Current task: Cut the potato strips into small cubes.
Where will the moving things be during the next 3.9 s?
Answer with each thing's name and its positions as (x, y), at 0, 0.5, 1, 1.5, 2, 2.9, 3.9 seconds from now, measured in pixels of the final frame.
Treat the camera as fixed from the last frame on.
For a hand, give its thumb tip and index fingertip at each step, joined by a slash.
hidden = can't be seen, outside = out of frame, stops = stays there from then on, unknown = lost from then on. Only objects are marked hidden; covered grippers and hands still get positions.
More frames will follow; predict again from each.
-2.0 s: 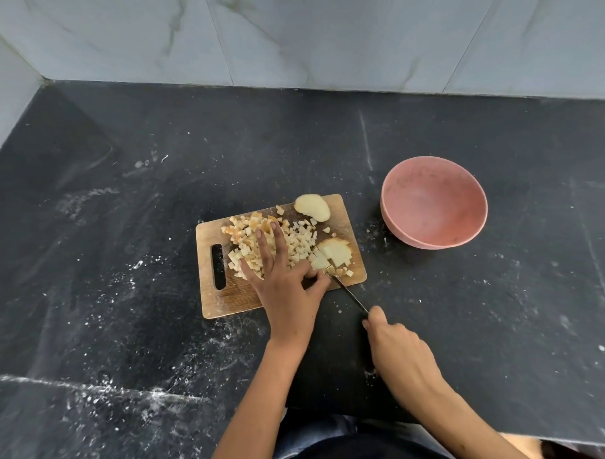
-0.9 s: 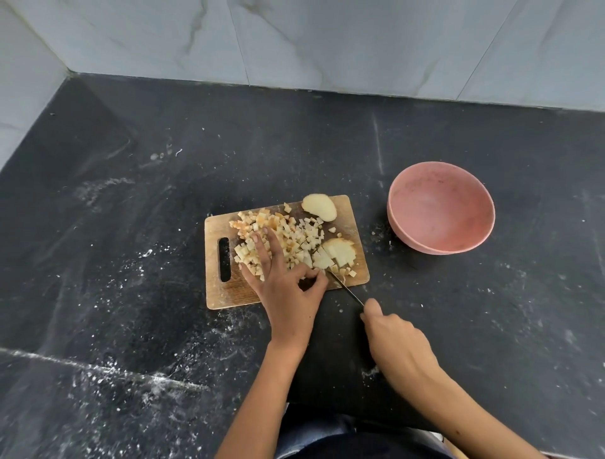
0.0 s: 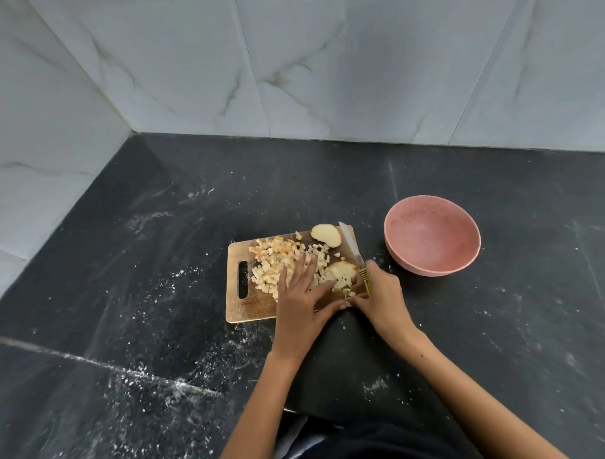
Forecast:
yellow-handled knife: (358, 258) (360, 242) (342, 231) (358, 238) (354, 229) (354, 224) (357, 249)
oval potato end slice: (326, 235) (326, 235) (326, 235) (326, 235) (326, 235) (325, 233) (354, 263)
pile of diced potato: (286, 262) (286, 262) (296, 263) (301, 265) stops
left hand: (344, 297)/(336, 282) (335, 286)/(333, 278) (333, 289)/(329, 292) (307, 272)/(304, 252) (304, 256)/(308, 247) (311, 246)/(320, 241) (300, 262)/(303, 243)
right hand: (350, 301)/(357, 284) (351, 271)/(354, 263) (345, 269)/(339, 248) (360, 275)/(358, 259) (349, 267)/(341, 244) (350, 246)/(347, 245) (359, 276)/(367, 275)

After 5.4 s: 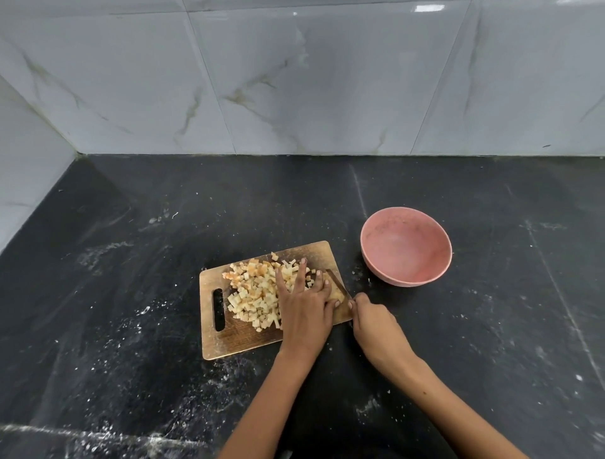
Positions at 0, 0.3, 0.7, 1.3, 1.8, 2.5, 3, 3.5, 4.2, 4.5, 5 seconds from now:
yellow-handled knife: (344, 292) (340, 287) (341, 285) (365, 306) (335, 284) (360, 321) (352, 296) (340, 293) (358, 322) (348, 312) (350, 303)
right hand: (354, 303)/(355, 310) (352, 309)/(350, 303) (353, 310)/(351, 301) (365, 316)/(373, 332) (349, 305)/(346, 299) (365, 335)/(372, 345) (355, 303)/(360, 312) (353, 312)/(351, 312) (364, 337)/(369, 348) (364, 339)/(361, 336) (354, 312)/(362, 325)

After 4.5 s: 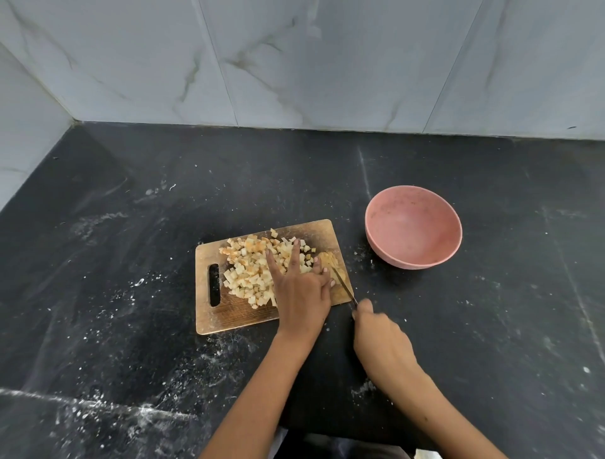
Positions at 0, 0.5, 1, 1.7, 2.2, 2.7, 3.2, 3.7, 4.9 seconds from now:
yellow-handled knife: (348, 292) (351, 283) (330, 269) (340, 281) (342, 290) (350, 306) (338, 281) (337, 288) (333, 283)
left hand: (329, 283)/(328, 280) (328, 282)/(326, 278) (323, 281)/(326, 278) (324, 281)/(324, 278) (322, 282)/(323, 281) (323, 281)/(323, 280) (322, 275)/(321, 276) (319, 274)/(318, 275) (319, 272)/(316, 275)
right hand: (363, 321)/(360, 318) (354, 293)/(362, 306) (345, 292)/(342, 282) (351, 297)/(352, 300) (360, 321)/(353, 304) (367, 338)/(362, 329) (341, 291)/(346, 296) (354, 316)/(349, 294) (351, 305)/(347, 292)

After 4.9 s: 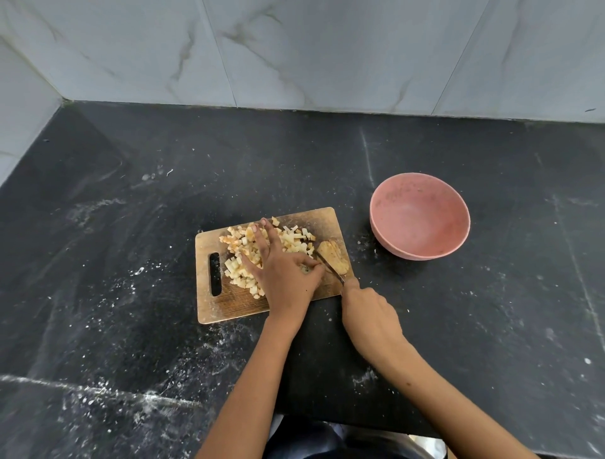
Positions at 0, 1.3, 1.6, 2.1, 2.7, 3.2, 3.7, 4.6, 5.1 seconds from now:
yellow-handled knife: (336, 274) (382, 281) (373, 274) (351, 252) (350, 258) (346, 247) (344, 255) (337, 251) (347, 260)
oval potato end slice: (333, 256) (337, 264) (335, 260) (332, 240) (331, 239) (330, 239) (328, 241) stops
left hand: (321, 262)/(318, 265) (328, 260)/(343, 253) (327, 255)/(334, 244) (325, 255)/(329, 243) (330, 253)/(334, 248) (327, 251)/(330, 246) (326, 251)/(330, 247) (324, 252)/(325, 247) (323, 255)/(323, 249)
right hand: (354, 296)/(349, 282) (382, 293)/(386, 315) (373, 285)/(377, 304) (350, 260)/(356, 272) (367, 287)/(363, 273) (352, 259)/(356, 267) (360, 285)/(355, 270) (354, 278)/(350, 265) (354, 275)/(359, 285)

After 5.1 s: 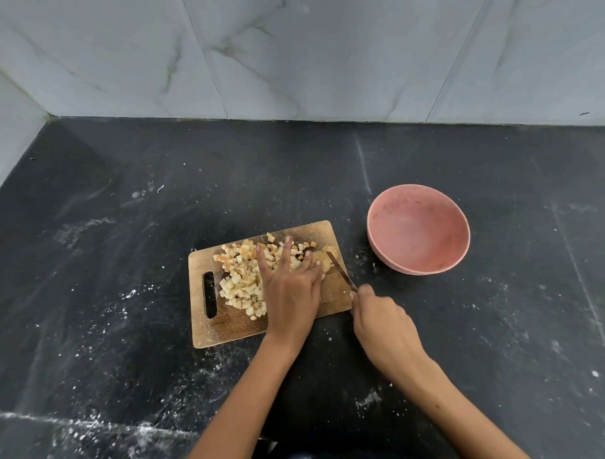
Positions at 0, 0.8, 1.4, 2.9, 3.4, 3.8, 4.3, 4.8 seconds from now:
yellow-handled knife: (346, 277) (352, 297) (331, 272) (347, 302) (325, 275) (321, 272) (342, 303) (320, 272)
left hand: (320, 272)/(320, 265) (320, 273)/(320, 268) (314, 272)/(315, 271) (317, 272)/(318, 275) (313, 271)/(313, 273) (309, 272)/(310, 275) (311, 273)/(311, 273) (308, 270)/(308, 270)
right hand: (353, 293)/(359, 303) (360, 313)/(366, 321) (352, 297)/(347, 283) (355, 319)/(362, 326) (330, 284)/(336, 291) (340, 298)/(334, 288) (350, 320)/(355, 326) (327, 286)/(332, 293)

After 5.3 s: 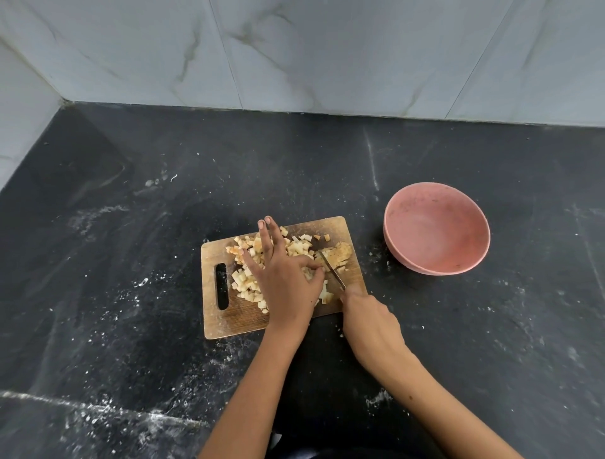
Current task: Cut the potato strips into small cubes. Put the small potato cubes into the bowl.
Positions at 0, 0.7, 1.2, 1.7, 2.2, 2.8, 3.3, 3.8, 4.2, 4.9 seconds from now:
yellow-handled knife: (337, 276) (332, 270) (334, 275) (347, 291) (351, 283) (350, 257) (349, 226) (358, 220) (349, 216) (337, 232)
pile of diced potato: (264, 268) (264, 268) (264, 268) (264, 268) (264, 268) (271, 272) (273, 270) (287, 270) stops
left hand: (321, 264)/(320, 267) (321, 266)/(320, 271) (319, 266)/(320, 270) (319, 267)/(319, 272) (333, 278)/(345, 261) (317, 287)/(317, 273) (326, 287)/(327, 282) (293, 271)/(295, 246) (292, 280)/(291, 252) (293, 286)/(293, 263)
right hand: (357, 307)/(350, 297) (341, 287)/(344, 292) (348, 299)/(347, 294) (351, 304)/(359, 307) (354, 285)/(363, 287) (352, 273)/(353, 285) (350, 246)/(351, 258) (354, 240)/(349, 248) (349, 236)/(341, 245) (336, 252)/(331, 257)

